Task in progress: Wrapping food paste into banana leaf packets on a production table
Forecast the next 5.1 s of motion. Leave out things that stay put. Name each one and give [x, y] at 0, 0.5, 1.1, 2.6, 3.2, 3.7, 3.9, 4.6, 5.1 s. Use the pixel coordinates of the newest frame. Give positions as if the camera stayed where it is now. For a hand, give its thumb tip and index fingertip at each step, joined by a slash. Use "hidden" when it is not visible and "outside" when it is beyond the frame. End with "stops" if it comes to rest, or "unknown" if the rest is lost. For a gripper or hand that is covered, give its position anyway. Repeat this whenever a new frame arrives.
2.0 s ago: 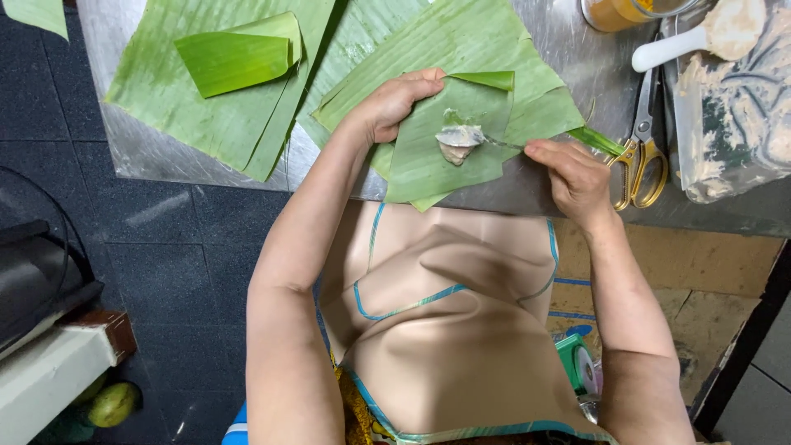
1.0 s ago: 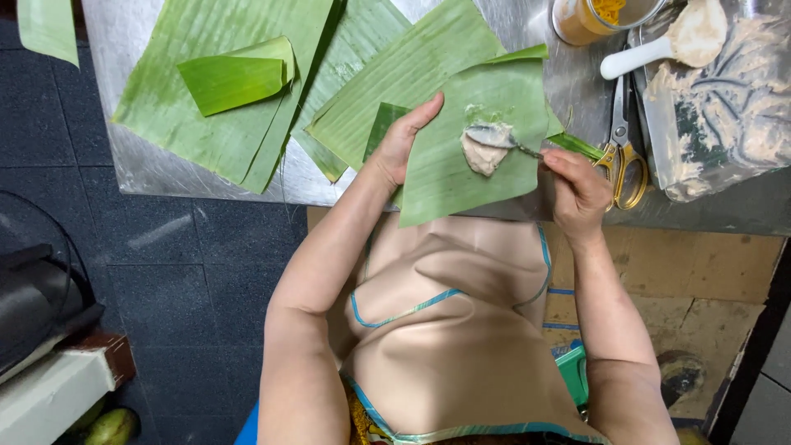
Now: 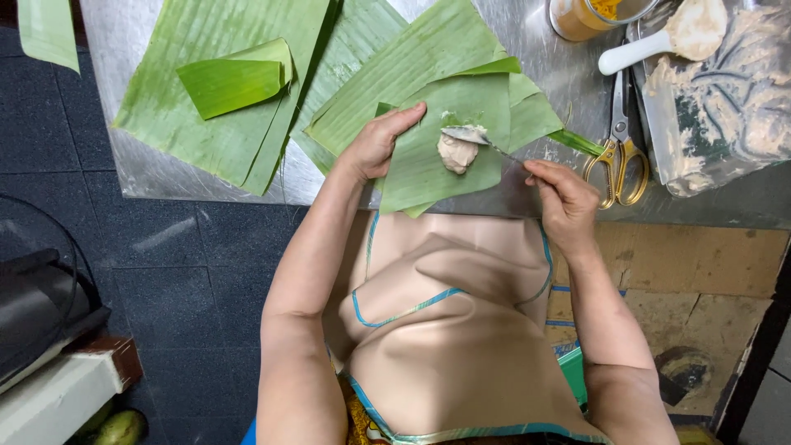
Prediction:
metal spoon: [488, 143] [487, 138] [507, 169] [738, 161] [709, 148] stops
banana leaf with paste filling: [451, 143] [461, 137] [459, 140] [423, 105] [426, 100] [452, 98] [460, 99] [470, 82] [482, 69]
left hand: [422, 109]/[437, 117] [422, 104]/[442, 112] [416, 105]/[450, 108] [380, 99]/[411, 87] [377, 104]/[407, 92] [400, 113]/[409, 120] [411, 113]/[416, 132] [442, 119]/[448, 71] [451, 94]/[460, 54]
right hand: [536, 177]/[528, 166] [543, 158]/[531, 152] [553, 190]/[542, 186] [730, 197]/[745, 184] [465, 173]/[481, 146] [519, 105]/[532, 68] [446, 168]/[460, 126] [494, 78]/[500, 77] [505, 70]/[516, 44]

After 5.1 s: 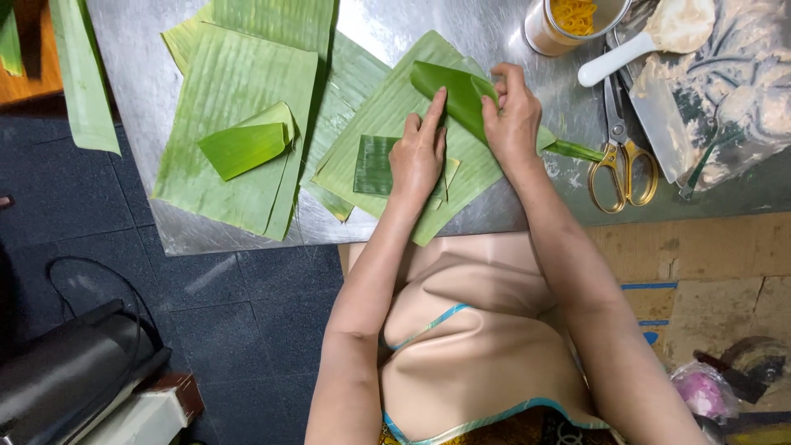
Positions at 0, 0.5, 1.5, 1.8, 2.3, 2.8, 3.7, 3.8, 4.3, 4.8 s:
banana leaf with paste filling: [465, 101] [456, 96] [464, 103] [460, 104] [466, 117] [426, 155] [414, 148] [420, 151] [404, 155] [415, 165]
large banana leaf wrapper: [398, 117] [398, 117] [398, 117] [398, 117] [398, 117] [422, 122] [423, 114] stops
small dark green leaf piece: [381, 167] [381, 167] [381, 167] [381, 167] [381, 167] [397, 188] [411, 199] stops
left hand: [441, 127]/[441, 93] [442, 131]/[441, 91] [437, 131]/[446, 109] [417, 125]/[423, 105] [393, 125]/[394, 99] [403, 192]/[400, 178] [401, 242]/[371, 216] [395, 239]/[382, 212] [402, 205]/[404, 190] [380, 208]/[385, 199]
right hand: [488, 98]/[493, 75] [453, 128]/[461, 87] [462, 105]/[469, 92] [455, 109]/[468, 83] [461, 117]/[475, 94] [419, 163]/[425, 131] [411, 152]/[418, 129] [416, 151]/[422, 127] [414, 160]/[404, 144] [433, 174]/[421, 148]

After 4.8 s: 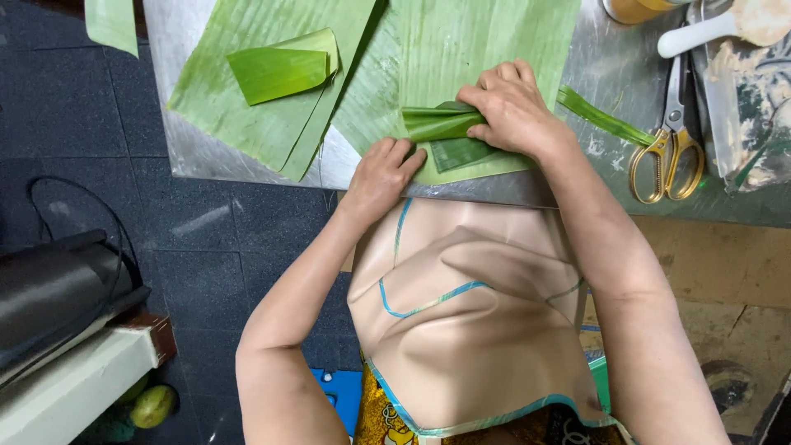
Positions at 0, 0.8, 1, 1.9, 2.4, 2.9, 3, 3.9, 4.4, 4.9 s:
large banana leaf wrapper: [480, 59] [466, 77] [464, 77] [483, 79] [483, 83] [480, 74] [479, 74] [483, 79] [475, 75] [476, 76]
small dark green leaf piece: [462, 151] [477, 160] hidden hidden hidden hidden hidden hidden hidden hidden
left hand: [412, 161]/[420, 151] [453, 176]/[459, 165] [459, 146]/[462, 139] [455, 84]/[449, 70] [464, 87]/[447, 67] [467, 136]/[473, 118] [466, 131]/[471, 116] [458, 94]/[453, 93] [464, 128]/[471, 112] [464, 125]/[473, 111]
right hand: [471, 135]/[464, 104] [462, 134]/[454, 122] [467, 132]/[459, 118] [483, 136]/[465, 113] [486, 145]/[467, 127] [486, 144]/[473, 115] [484, 146]/[475, 109] [483, 139]/[477, 114] [512, 129]/[529, 96] [514, 121]/[515, 114]

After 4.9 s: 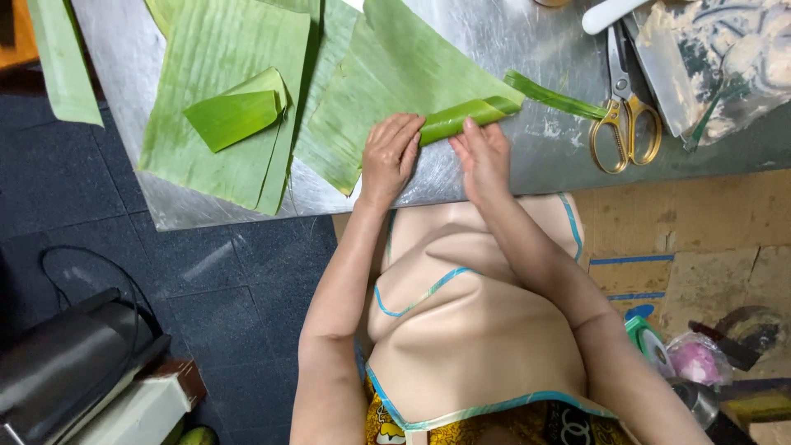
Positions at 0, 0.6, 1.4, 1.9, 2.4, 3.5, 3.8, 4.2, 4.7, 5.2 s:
large banana leaf wrapper: [423, 84] [407, 82] [390, 78] [390, 88] [399, 87] [410, 78] [410, 78] [415, 78] [412, 78] [409, 75]
left hand: [418, 134]/[424, 119] [426, 142]/[440, 118] [426, 149]/[433, 130] [389, 193]/[369, 174] [387, 129]/[388, 142] [417, 149]/[415, 125] [417, 150]/[417, 128] [417, 151]/[419, 127] [418, 152]/[421, 135] [408, 129]/[414, 115]
right hand: [469, 120]/[470, 112] [465, 107]/[472, 88] [415, 155]/[426, 97] [401, 170]/[410, 110] [402, 165]/[418, 114] [417, 171]/[434, 103] [420, 162]/[419, 111] [419, 156]/[417, 120] [425, 148]/[418, 121] [422, 135]/[423, 82]

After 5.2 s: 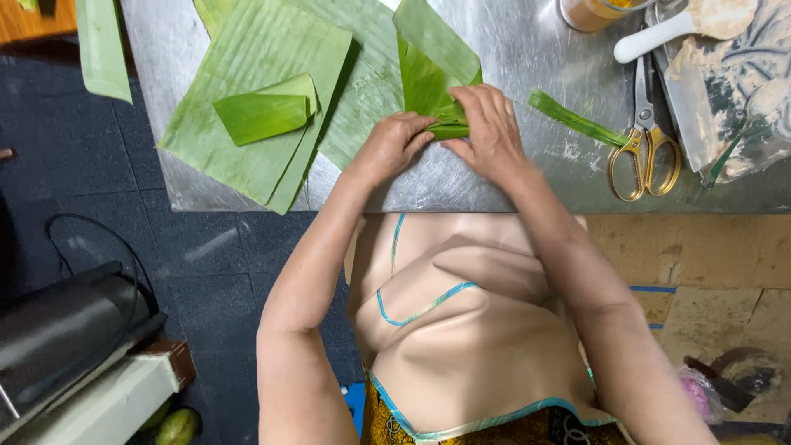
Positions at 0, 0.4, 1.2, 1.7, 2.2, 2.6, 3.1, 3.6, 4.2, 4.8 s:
left hand: [433, 136]/[440, 123] [430, 135]/[438, 124] [433, 144]/[446, 110] [431, 140]/[445, 123] [434, 136]/[448, 124] [431, 129]/[442, 112] [425, 120]/[423, 105] [424, 132]/[387, 108] [430, 129]/[413, 109] [438, 137]/[414, 111]
right hand: [445, 143]/[453, 92] [456, 146]/[478, 103] [457, 113]/[455, 124] [487, 102]/[484, 85] [473, 133]/[468, 104] [466, 113]/[468, 98] [470, 90]/[468, 91] [475, 91]/[473, 99] stops

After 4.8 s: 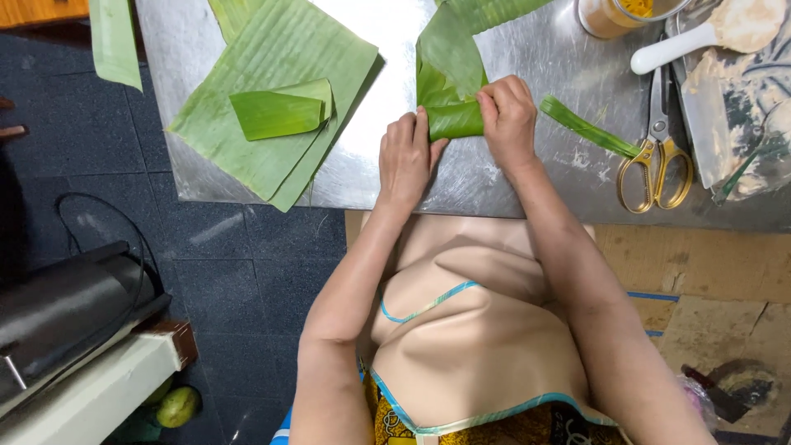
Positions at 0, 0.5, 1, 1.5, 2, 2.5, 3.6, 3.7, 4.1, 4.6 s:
large banana leaf wrapper: [450, 91] [451, 91] [450, 95] [452, 92] [454, 79] [451, 77] [459, 169] [456, 166] stops
left hand: [445, 137]/[422, 109] [447, 135]/[421, 103] [445, 133]/[422, 109] [430, 134]/[444, 105] [431, 94]/[436, 71] [432, 103]/[390, 83] [474, 174]/[471, 147] [472, 167]/[462, 140] [465, 165]/[466, 153] [454, 158]/[454, 138]
right hand: [482, 93]/[484, 100] [474, 92]/[483, 96] [470, 127]/[476, 108] [472, 127]/[476, 103] [479, 93]/[472, 72] [466, 81]/[472, 58] [474, 170]/[467, 128] [475, 165]/[468, 128] [452, 226]/[461, 132] [512, 209]/[457, 133]

